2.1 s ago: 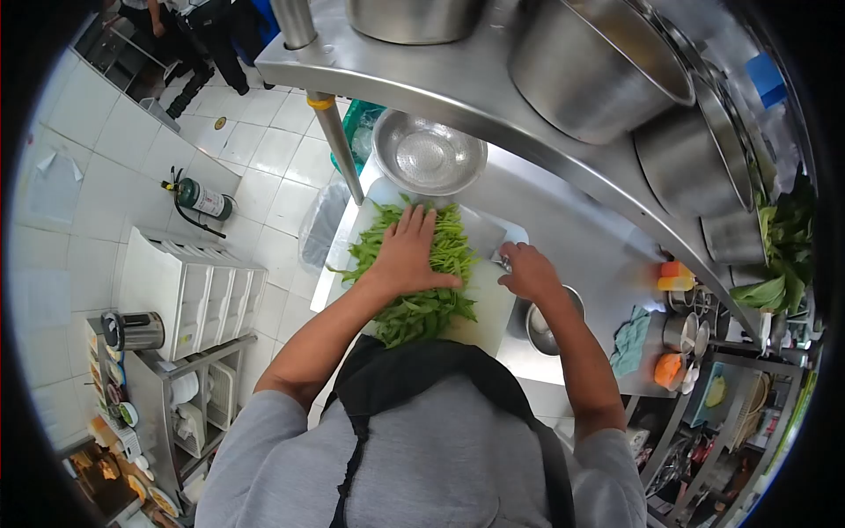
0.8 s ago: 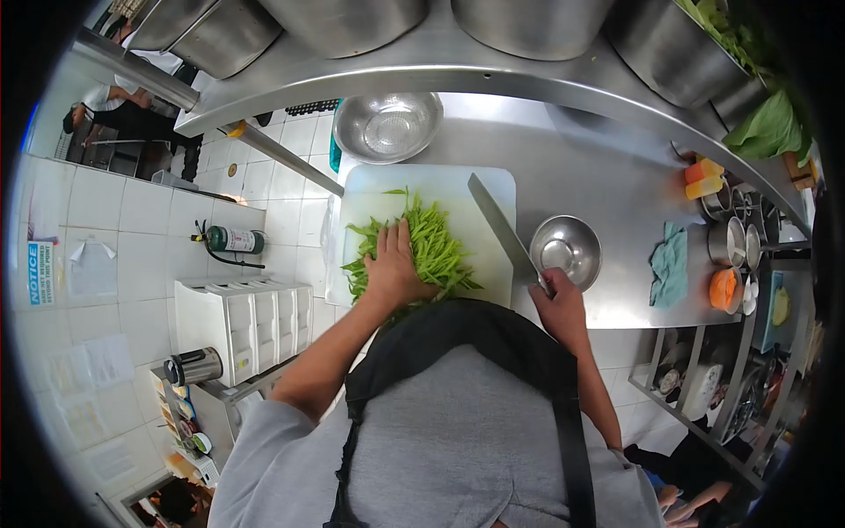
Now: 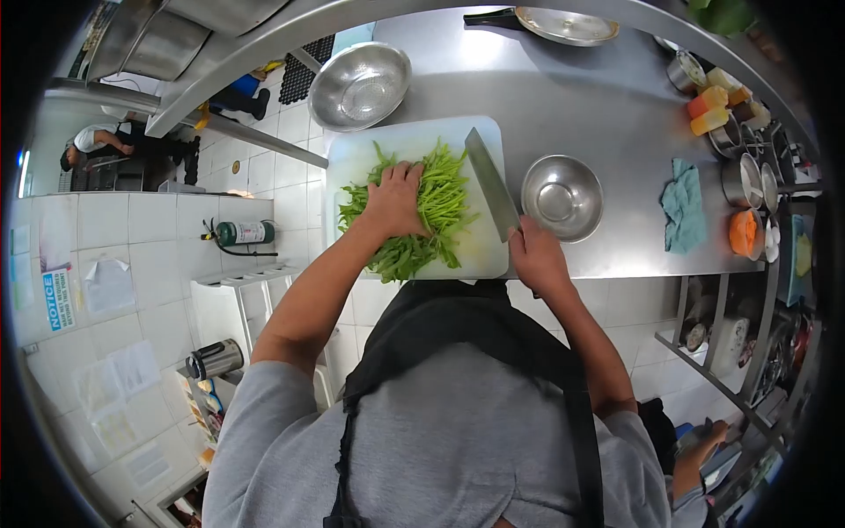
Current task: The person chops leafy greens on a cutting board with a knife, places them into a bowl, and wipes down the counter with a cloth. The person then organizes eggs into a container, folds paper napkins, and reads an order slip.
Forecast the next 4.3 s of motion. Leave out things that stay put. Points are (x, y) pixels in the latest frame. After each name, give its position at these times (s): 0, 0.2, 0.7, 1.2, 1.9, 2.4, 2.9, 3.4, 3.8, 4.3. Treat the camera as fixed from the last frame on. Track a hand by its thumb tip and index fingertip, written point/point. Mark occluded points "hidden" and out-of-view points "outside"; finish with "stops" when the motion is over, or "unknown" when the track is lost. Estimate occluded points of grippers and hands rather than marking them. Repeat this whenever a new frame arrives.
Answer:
steel cleaver knife: (492, 185) (496, 184) (496, 235) (455, 293) (487, 236) (435, 215) (428, 203) (431, 187) (437, 183) (440, 184)
left hand: (428, 237)/(417, 166) (429, 248)/(419, 166) (434, 239)/(415, 166) (441, 235)/(416, 162) (426, 240)/(423, 184) (427, 236)/(418, 191) (424, 238)/(419, 185) (426, 236)/(422, 184) (425, 234)/(421, 183) (427, 243)/(421, 167)
right hand: (513, 231)/(520, 228) (515, 245)/(522, 244) (496, 296)/(501, 299) (479, 341)/(484, 345) (489, 308)/(493, 312) (445, 280)/(460, 271) (439, 269)/(447, 261) (443, 252)/(450, 243) (450, 246)/(456, 237) (444, 245)/(456, 244)

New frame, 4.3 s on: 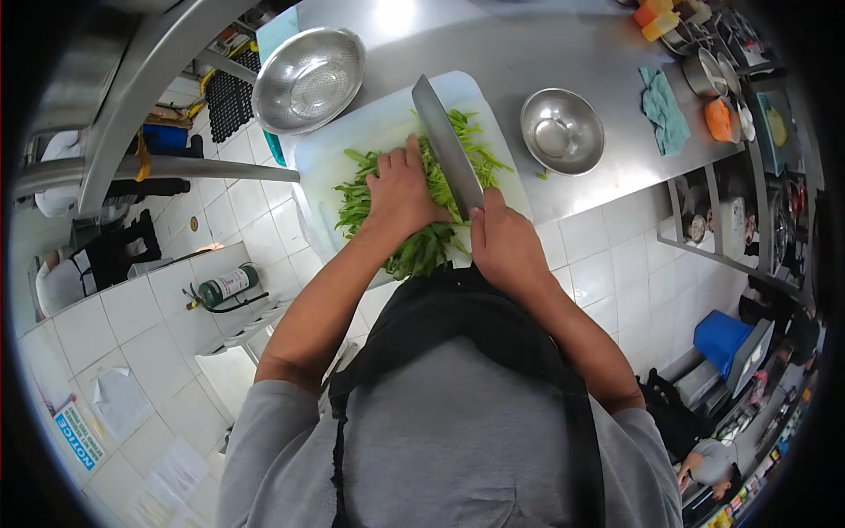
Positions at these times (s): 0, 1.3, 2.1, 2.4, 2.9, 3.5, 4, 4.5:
steel cleaver knife: (449, 149) (412, 184) (398, 175) (407, 163) (406, 163) (447, 143) (661, 176) (666, 185)
bunch of leafy greens: (416, 198) (425, 195) (432, 191) (428, 190) (416, 190) (381, 190) (582, 112) (563, 126)
left hand: (445, 220)/(410, 141) (419, 231)/(378, 165) (420, 229)/(384, 173) (422, 230)/(383, 166) (406, 229)/(384, 185) (385, 205)/(377, 167) (597, 125)/(596, 73) (571, 159)/(581, 100)
right hand: (476, 214)/(487, 209) (448, 242)/(460, 232) (445, 239)/(446, 225) (444, 216)/(454, 206) (444, 210)/(455, 205) (488, 211)/(497, 203) (651, 227)/(654, 236) (656, 234)/(656, 244)

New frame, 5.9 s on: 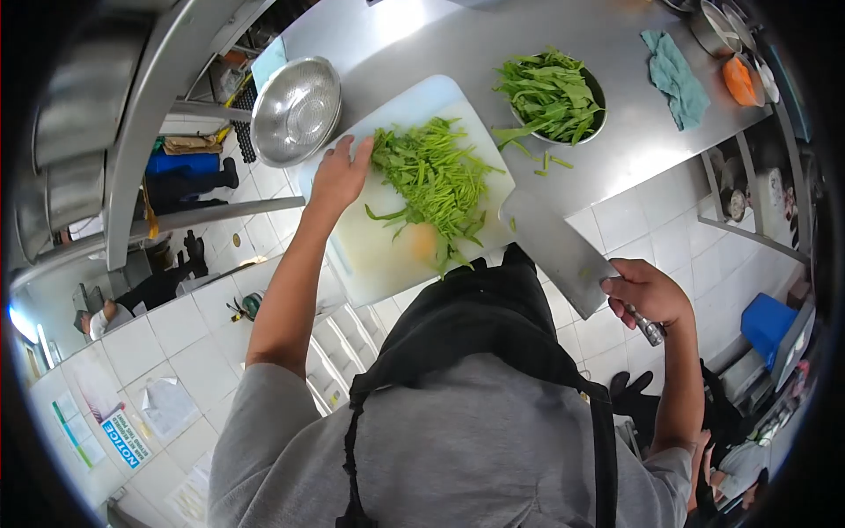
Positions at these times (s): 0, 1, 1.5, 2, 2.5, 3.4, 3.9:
steel cleaver knife: (561, 253) (464, 257) (620, 186) (664, 194) (692, 158) (713, 189) (716, 211)
bunch of leafy greens: (433, 178) (399, 164) (567, 61) (550, 93) stops
left hand: (367, 142)/(349, 138) (419, 181)/(404, 154) (599, 85)/(591, 51) (588, 117)/(589, 95) (580, 118)/(590, 94) (617, 85)/(610, 71) (611, 94)/(605, 90)
right hand: (605, 286)/(609, 296) (505, 280)/(506, 289) (648, 230)/(641, 238) (690, 237)/(682, 243) (709, 208)/(697, 204) (718, 237)/(710, 239) (719, 256)/(712, 257)

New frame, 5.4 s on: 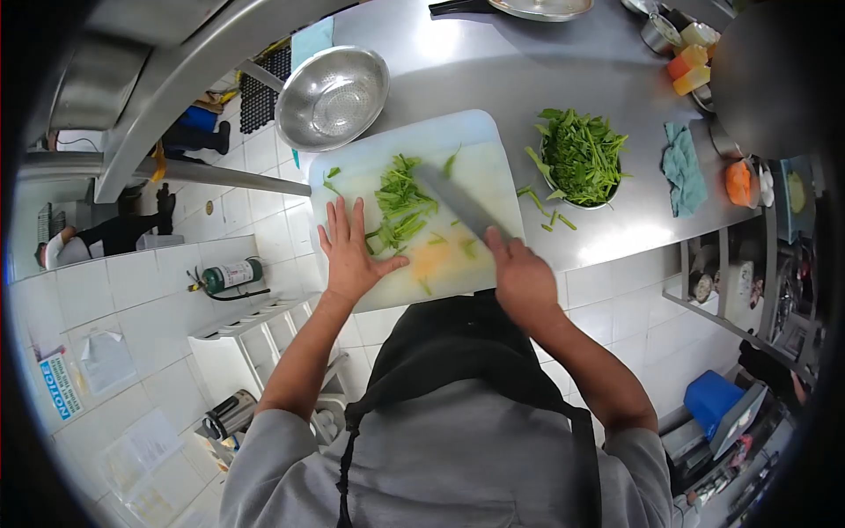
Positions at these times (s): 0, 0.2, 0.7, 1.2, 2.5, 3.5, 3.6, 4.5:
steel cleaver knife: (458, 205) (431, 218) (533, 256) (517, 270) (464, 287) (553, 300) (529, 279) (448, 207)
bunch of leafy greens: (581, 156) (581, 156) (581, 156) (581, 156) (581, 156) (584, 157) (585, 156) (627, 192)
left hand: (405, 263)/(358, 200) (408, 241)/(378, 165) (339, 189)/(322, 164) (387, 268)/(374, 225) (469, 243)/(462, 205) (603, 176)/(612, 154) (602, 174)/(612, 153) (651, 170)/(660, 149)
right hand: (506, 267)/(498, 231) (487, 280)/(476, 248) (529, 315)/(526, 309) (510, 324)/(508, 322) (464, 315)/(462, 315) (567, 363)/(563, 354) (558, 347)/(565, 324) (605, 233)/(610, 225)

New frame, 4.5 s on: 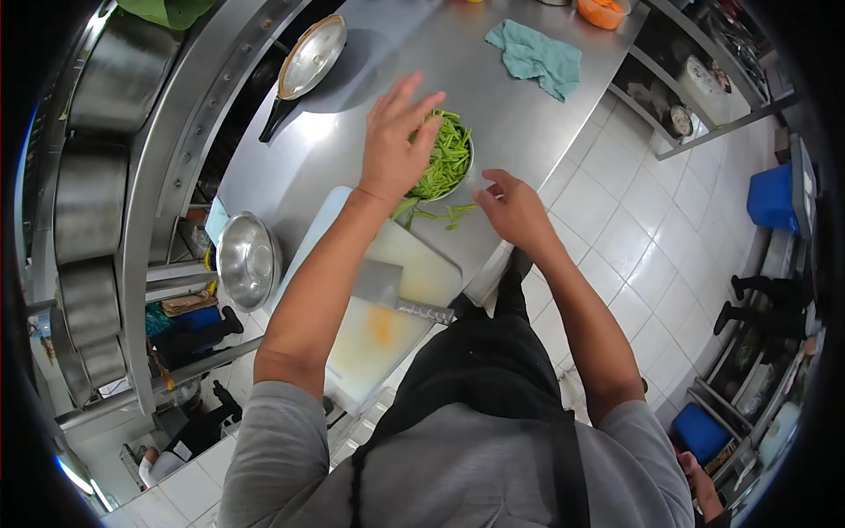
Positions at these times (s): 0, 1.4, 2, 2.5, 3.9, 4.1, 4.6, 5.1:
bunch of leafy greens: (440, 154) (558, 6) (551, 7) stops
small steel bowl: (438, 160) (566, 12) (556, 11) stops
left hand: (434, 117)/(436, 87) (450, 226)/(462, 229) (438, 230)/(407, 225) (458, 219)/(433, 212) (480, 189)/(475, 193) (472, 179)/(466, 182) outside (462, 67)/(459, 73)
right hand: (480, 194)/(486, 180) (591, 23)/(588, 30) (603, 34)/(598, 42) (512, 90)/(503, 78) (534, 25)/(533, 20) outside outside (555, 92)/(544, 70)

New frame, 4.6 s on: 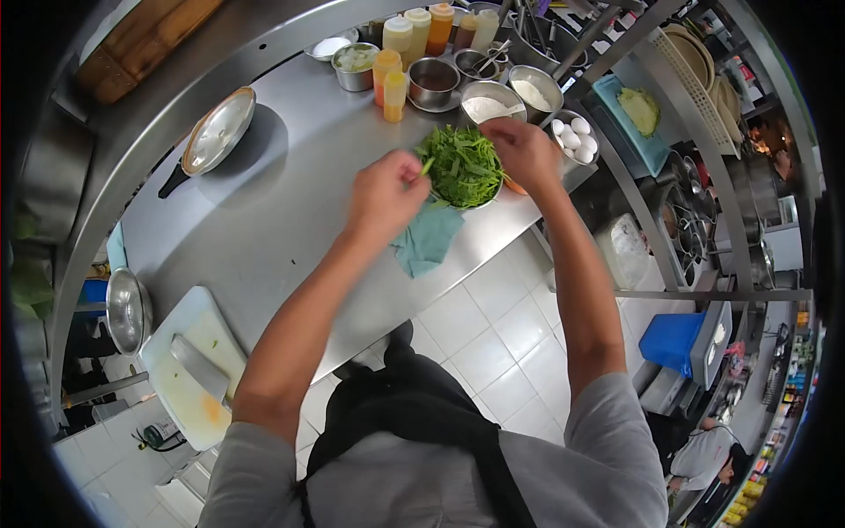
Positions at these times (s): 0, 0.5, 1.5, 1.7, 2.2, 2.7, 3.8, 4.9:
steel cleaver knife: (201, 370) (201, 370) (209, 372) (247, 399) (218, 378) (230, 425) (216, 459) (203, 444)
teal cloth: (428, 238) (399, 214) (196, 413) (198, 389) (199, 431) (200, 342) (155, 387) (153, 365)
left hand: (423, 179)/(416, 171) (313, 230)/(314, 230) (266, 424)/(262, 421) (269, 431)/(271, 428) (248, 449)/(236, 440) (257, 477)/(245, 470) (259, 495)/(251, 493) (245, 490)/(239, 485)
right hand: (496, 134)/(487, 126) (404, 273)/(405, 245) (220, 405)/(199, 407) (223, 381)/(207, 383) (224, 422)/(208, 423) (211, 321)/(204, 319) (153, 365)/(149, 370) (162, 357)/(157, 359)

